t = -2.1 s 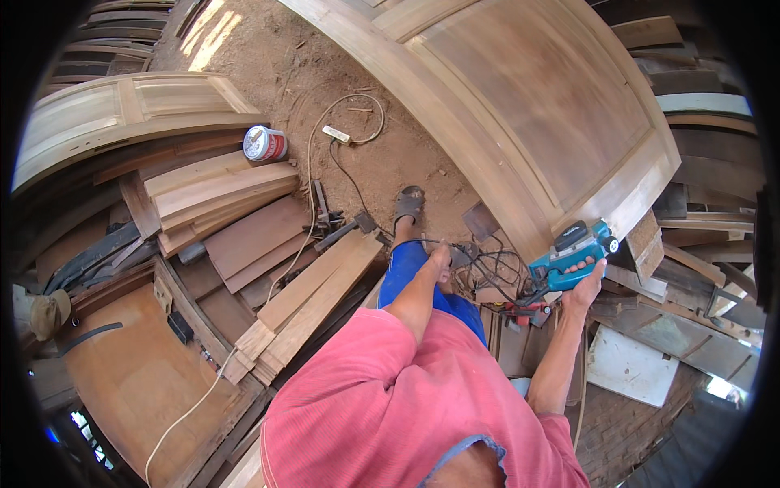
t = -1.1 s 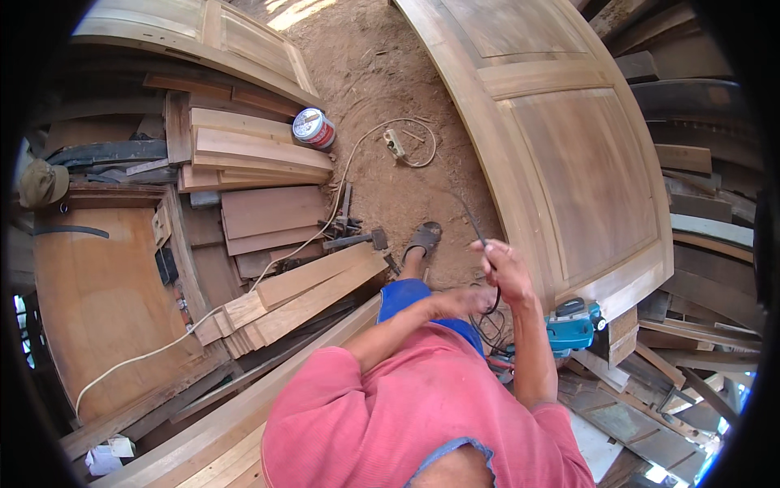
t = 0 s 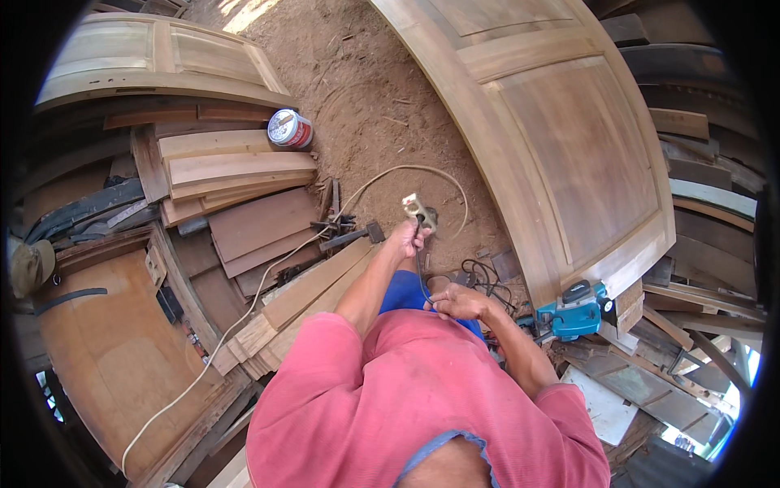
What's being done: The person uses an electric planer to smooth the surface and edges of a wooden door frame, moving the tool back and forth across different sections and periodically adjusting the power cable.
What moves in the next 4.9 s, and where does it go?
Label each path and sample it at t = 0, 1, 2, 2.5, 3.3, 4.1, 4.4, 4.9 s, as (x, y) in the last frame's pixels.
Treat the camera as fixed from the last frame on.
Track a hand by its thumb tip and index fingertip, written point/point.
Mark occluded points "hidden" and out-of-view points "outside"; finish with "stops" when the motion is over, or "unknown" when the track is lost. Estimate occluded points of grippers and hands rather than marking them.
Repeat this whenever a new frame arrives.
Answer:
teal electric planer: (573, 314) (573, 314) (573, 314) (573, 314) (573, 314) (573, 317) (575, 310) (546, 322)
white power strip: (418, 211) (422, 254) (397, 196) (397, 206) (430, 225) (362, 136) stops
black power cord with plug: (418, 250) (433, 260) (465, 241) (463, 236) (442, 214) (409, 159) stops
left hand: (414, 215)/(425, 224) (443, 247)/(439, 255) (378, 170)/(417, 175) (391, 176)/(417, 186) (430, 193)/(453, 205) (343, 144)/(325, 132) (490, 205)/(494, 176) (535, 219)/(545, 196)
right hand: (433, 301)/(428, 309) (441, 261)/(446, 263) (481, 243)/(479, 247) (487, 234)/(486, 235) (457, 216)/(464, 212) (585, 327)/(591, 331) (593, 318)/(581, 313) (557, 335)/(539, 330)

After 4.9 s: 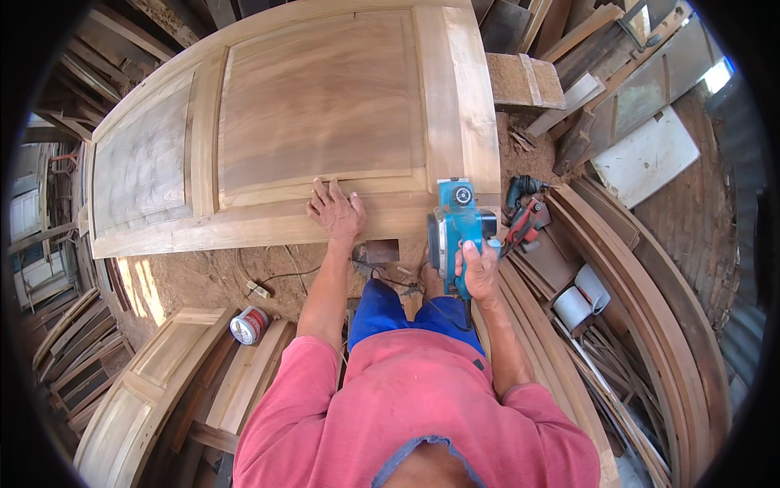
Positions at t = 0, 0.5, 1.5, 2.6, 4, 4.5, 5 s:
teal electric planer: (461, 234) (453, 148) (464, 155) (502, 239) (507, 106) (501, 213) (502, 66)
left hand: (353, 196)/(331, 178) (350, 198)/(328, 180) (348, 201)/(326, 182) (424, 150)/(410, 127) (422, 151)/(410, 128) (421, 152)/(409, 129) (427, 153)/(415, 129)
right hand: (469, 240)/(460, 252) (450, 132)/(447, 150) (461, 148)/(457, 166) (509, 260)/(498, 270) (500, 92)/(494, 109) (505, 235)/(498, 240) (492, 41)/(490, 61)

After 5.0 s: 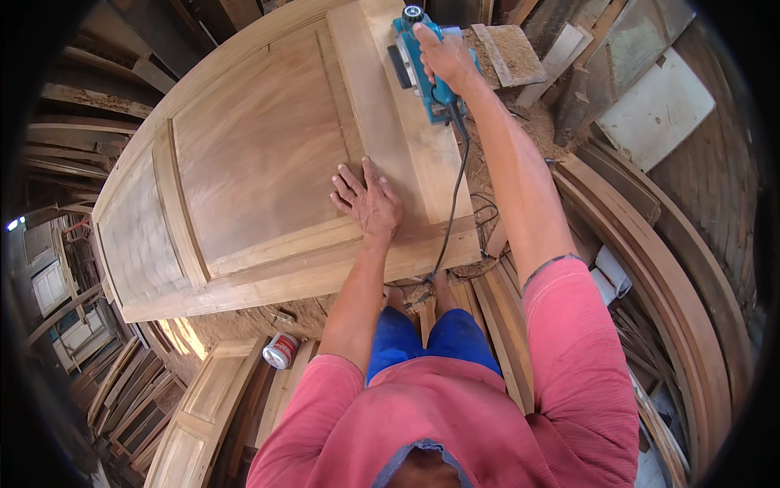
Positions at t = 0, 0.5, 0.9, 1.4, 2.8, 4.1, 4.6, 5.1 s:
teal electric planer: (425, 63) (442, 190) (448, 237) (407, 102) (436, 105) (393, 16) outside (389, 96)
left hand: (383, 181)/(363, 159) (378, 179)/(360, 156) (372, 186)/(364, 163) (376, 187)/(368, 165) (432, 275)/(422, 245) (318, 130)/(286, 121) (320, 129)/(287, 121) (316, 135)/(284, 126)
right hand: (413, 29)/(421, 54) (439, 196)/(444, 211) (447, 265)/(451, 263) (394, 78)/(408, 102) (430, 88)/(436, 115) outside/(396, 12) outside (388, 105)/(395, 124)

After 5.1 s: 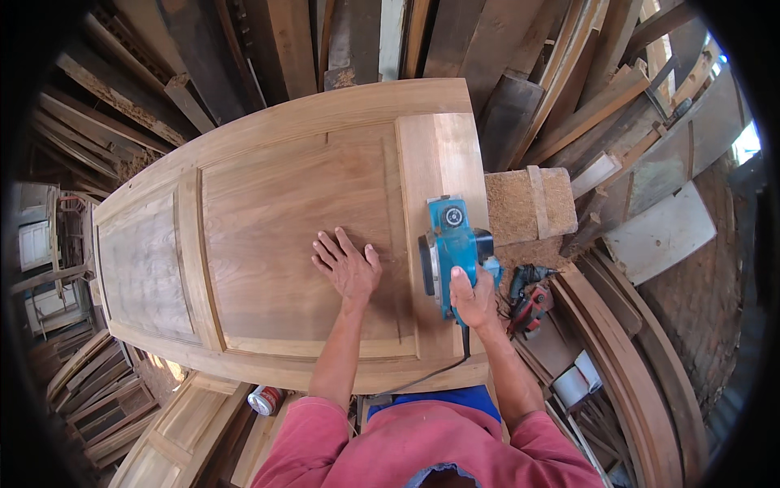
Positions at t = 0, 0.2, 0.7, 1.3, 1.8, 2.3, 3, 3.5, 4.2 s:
teal electric planer: (455, 254) (448, 204) (434, 107) (435, 225) (414, 107) (447, 203) (491, 376) (491, 294) (461, 366)
left hand: (366, 247)/(335, 229) (369, 247)/(339, 229) (371, 246)/(339, 227) (370, 248)/(338, 229) (368, 244)/(337, 226) (363, 237)/(334, 219) (404, 291)/(387, 266) (405, 290)/(387, 264) (398, 294)/(383, 269)
right hand: (455, 269)/(452, 277) (446, 200)/(448, 218) (429, 70)/(433, 98) (434, 229)/(434, 243) (406, 67)/(411, 98) (434, 173)/(438, 194) (487, 397)/(481, 387) (491, 275)/(485, 291) (459, 382)/(459, 376)

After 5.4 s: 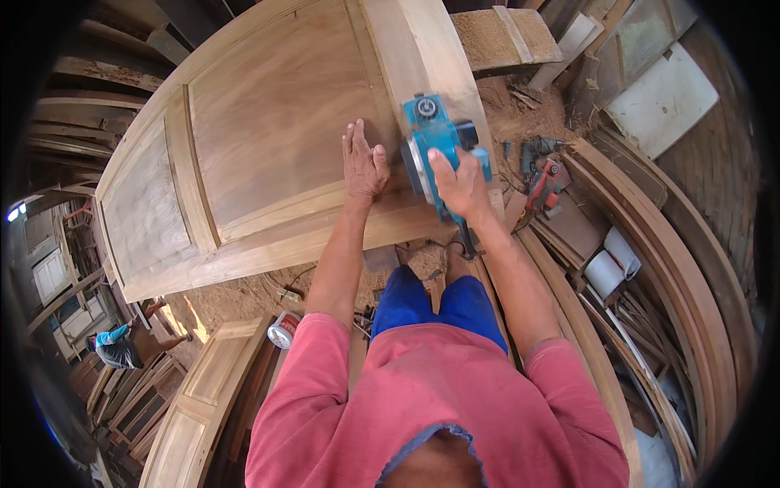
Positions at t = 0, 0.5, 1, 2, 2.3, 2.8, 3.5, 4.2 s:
teal electric planer: (440, 152) (510, 179) (519, 281) (462, 247) (459, 247) (465, 249) (534, 268) (493, 175)
left hand: (382, 145)/(361, 121) (431, 166)/(402, 124) (482, 170)/(468, 118) (463, 169)/(459, 122) (462, 162)/(453, 114) (463, 168)/(459, 119) (461, 162)/(465, 129) (391, 170)/(370, 142)
right hand: (431, 153)/(435, 160) (545, 172)/(525, 174) (543, 287)/(527, 282) (458, 253)/(450, 249) (459, 253)/(451, 248) (465, 251)/(461, 249) (537, 282)/(519, 274) (496, 186)/(492, 193)

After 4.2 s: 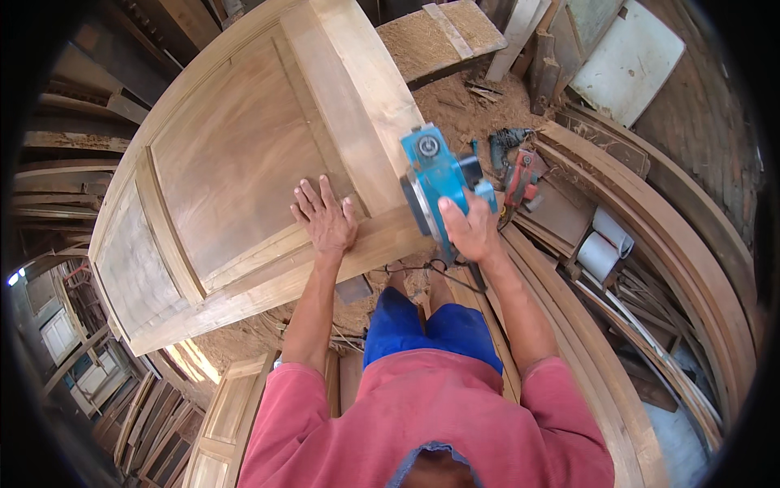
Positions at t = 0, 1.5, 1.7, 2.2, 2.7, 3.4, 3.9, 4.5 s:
teal electric planer: (440, 189) (388, 60) (390, 55) (444, 232) (383, 129) (412, 209) (381, 152) (417, 162)
right hand: (442, 201)/(445, 207) (377, 36)/(391, 64) (368, 25)/(379, 46) (446, 262)/(451, 255) (368, 122)/(381, 131) (411, 230)/(416, 228) (374, 154)/(387, 162) (427, 136)/(427, 151)

